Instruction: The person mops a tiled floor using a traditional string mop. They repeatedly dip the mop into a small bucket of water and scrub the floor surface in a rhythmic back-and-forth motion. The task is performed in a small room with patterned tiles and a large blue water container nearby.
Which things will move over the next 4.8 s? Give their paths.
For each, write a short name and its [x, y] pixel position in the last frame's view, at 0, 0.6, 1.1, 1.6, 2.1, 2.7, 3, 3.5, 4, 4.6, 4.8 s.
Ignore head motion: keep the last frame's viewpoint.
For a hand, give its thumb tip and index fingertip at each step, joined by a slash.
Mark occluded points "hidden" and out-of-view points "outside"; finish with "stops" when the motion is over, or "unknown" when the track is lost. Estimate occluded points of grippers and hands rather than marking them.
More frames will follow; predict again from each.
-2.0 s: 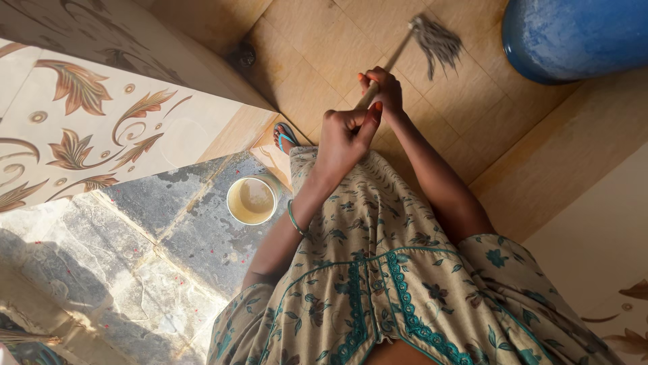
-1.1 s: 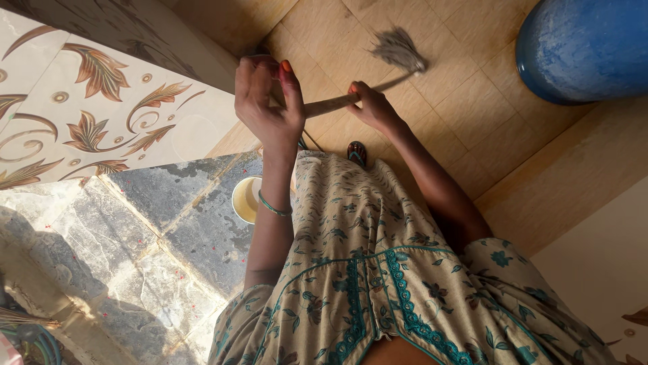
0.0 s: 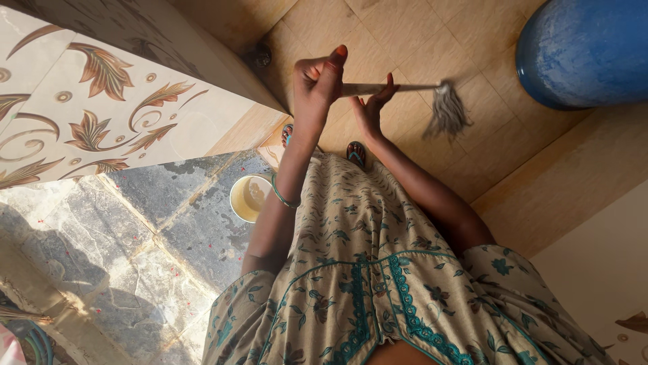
string mop with wooden handle: [403, 88] [316, 50] [355, 92] [405, 157] [374, 131] [309, 55] [296, 54] [288, 53] [344, 110] [390, 125] [385, 109]
left hand: [338, 52]/[333, 89] [362, 104]/[356, 121] [243, 59]/[253, 88] [318, 74]/[329, 78] [266, 41]/[270, 77] [322, 85]/[322, 109] [323, 85]/[320, 102] unknown
right hand: [348, 91]/[391, 75] [318, 82]/[319, 70] [328, 115]/[329, 96] [368, 156]/[391, 129] [321, 129]/[357, 111] [296, 89]/[302, 61] [297, 78]/[298, 67] [272, 61]/[281, 52] [331, 116]/[336, 99] [354, 118]/[396, 108] [349, 99]/[393, 88]

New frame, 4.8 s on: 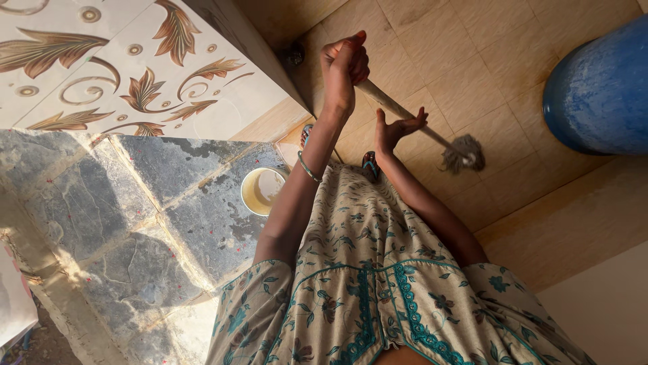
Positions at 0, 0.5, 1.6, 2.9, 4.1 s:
string mop with wooden handle: [417, 124] [402, 45] [450, 105] [389, 54] [455, 163]
left hand: [353, 37]/[367, 47] [372, 73]/[367, 98] [382, 79]/[374, 93] [397, 97]/[385, 116] [381, 103]/[377, 126]
right hand: [379, 108]/[425, 106] [369, 68]/[382, 53] [406, 102]/[419, 107] [362, 83]/[377, 85] [413, 149]/[420, 155]

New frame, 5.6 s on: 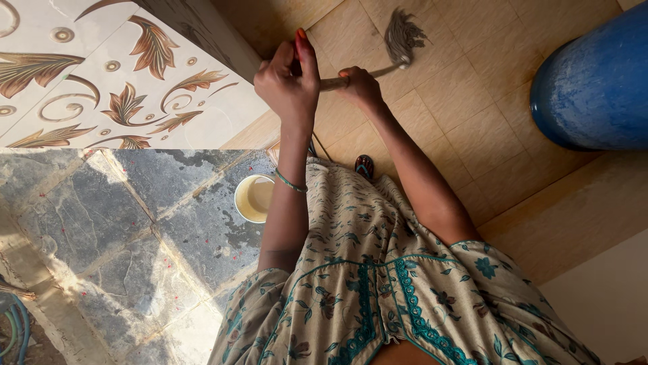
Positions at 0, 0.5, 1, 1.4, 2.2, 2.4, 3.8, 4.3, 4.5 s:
string mop with wooden handle: [373, 74] [430, 144] [437, 163] [414, 101] [346, 68] [356, 92] [446, 132] [396, 63] [355, 68]
left hand: [301, 35]/[303, 68] [349, 67]/[349, 93] [370, 89]/[379, 99] [364, 66]/[360, 96] [350, 81]/[348, 99] [310, 47]/[311, 80] [408, 87]/[383, 107] [398, 116]/[391, 131] [405, 132]/[393, 149]
right hand: [336, 86]/[349, 90] [385, 133]/[394, 136] [396, 141]/[402, 152] [370, 94]/[382, 107] [342, 76]/[342, 90] [335, 102]/[346, 100] [408, 119]/[443, 122] [367, 94]/[390, 68] [354, 97]/[356, 88]

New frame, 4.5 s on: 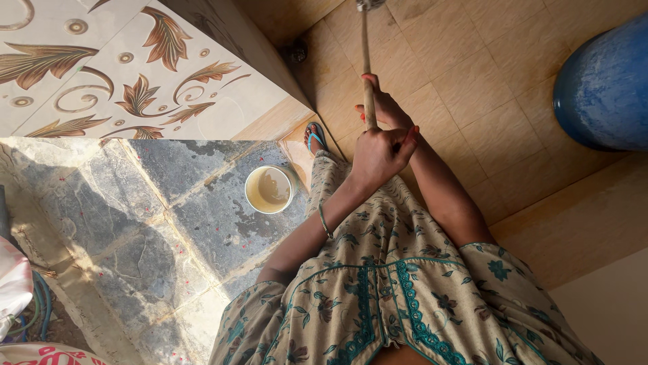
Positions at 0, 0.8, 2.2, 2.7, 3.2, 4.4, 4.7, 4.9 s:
string mop with wooden handle: [367, 63] [425, 69] [422, 89] [344, 105] [409, 102] [499, 152] [509, 126] [512, 91]
left hand: [416, 132]/[403, 149] [417, 126]/[405, 143] [424, 136]/[411, 153] [451, 175]/[440, 182] [504, 210]/[504, 206] [480, 120]/[459, 140] [503, 148]/[471, 153] [494, 163]/[468, 165]
right hand: [364, 93]/[367, 84] [403, 91]/[412, 90] [392, 104]/[399, 101] [343, 129]/[350, 128] [408, 117]/[416, 122] [454, 133]/[456, 135] [470, 117]/[454, 111] [473, 104]/[471, 91]

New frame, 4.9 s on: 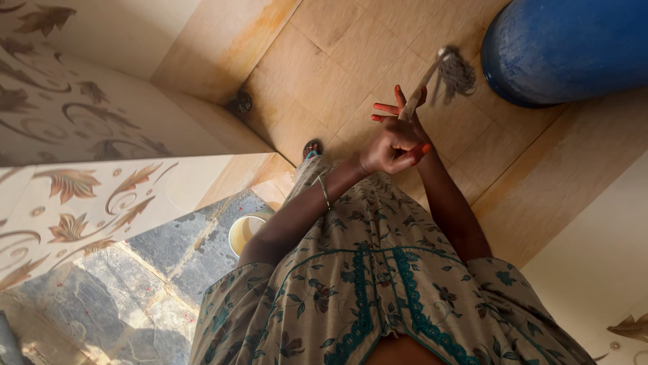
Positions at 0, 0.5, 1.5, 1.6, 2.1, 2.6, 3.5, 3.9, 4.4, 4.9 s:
string mop with wooden handle: [423, 83] [420, 42] outside outside outside [376, 11] [323, 177] [295, 250] [299, 258] [291, 244]
left hand: [422, 148]/[402, 156] [418, 136]/[399, 141] [438, 4]/[424, 39] [443, 10]/[429, 46] [438, 45]/[442, 72] [411, 84]/[418, 106] [373, 254]/[393, 268] [340, 311]/[360, 307] outside [313, 360]/[335, 352]
right hand: [400, 102]/[397, 92] [389, 71]/[418, 48] outside outside [399, 5]/outside [362, 44]/[363, 29] [331, 188]/[328, 178] [314, 240]/[311, 241] [313, 254]/[305, 250] [308, 238]/[300, 236]

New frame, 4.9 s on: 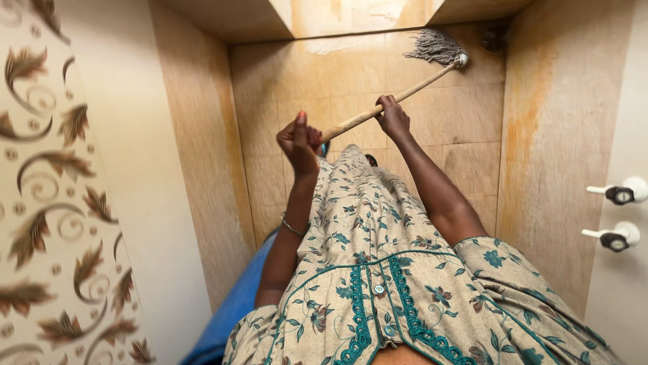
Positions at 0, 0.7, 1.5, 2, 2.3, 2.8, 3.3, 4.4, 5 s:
string mop with wooden handle: [401, 97] [352, 79] [422, 114] [529, 158] [553, 156] [510, 133] [526, 226] [553, 210] [596, 243]
left hand: [299, 114]/[305, 140] [264, 82]/[267, 110] [347, 71]/[338, 98] [513, 103]/[482, 127] [506, 117]/[478, 140] [433, 127]/[418, 156] [476, 161]/[460, 181] [571, 286]/[540, 282] outside
right hand: [374, 115]/[379, 106] [336, 94]/[341, 85] [390, 112]/[404, 111] [517, 146]/[522, 151] [515, 137]/[524, 144] [465, 125]/[473, 126] [481, 192]/[497, 192] [493, 184]/[517, 183] [534, 205]/[545, 208]

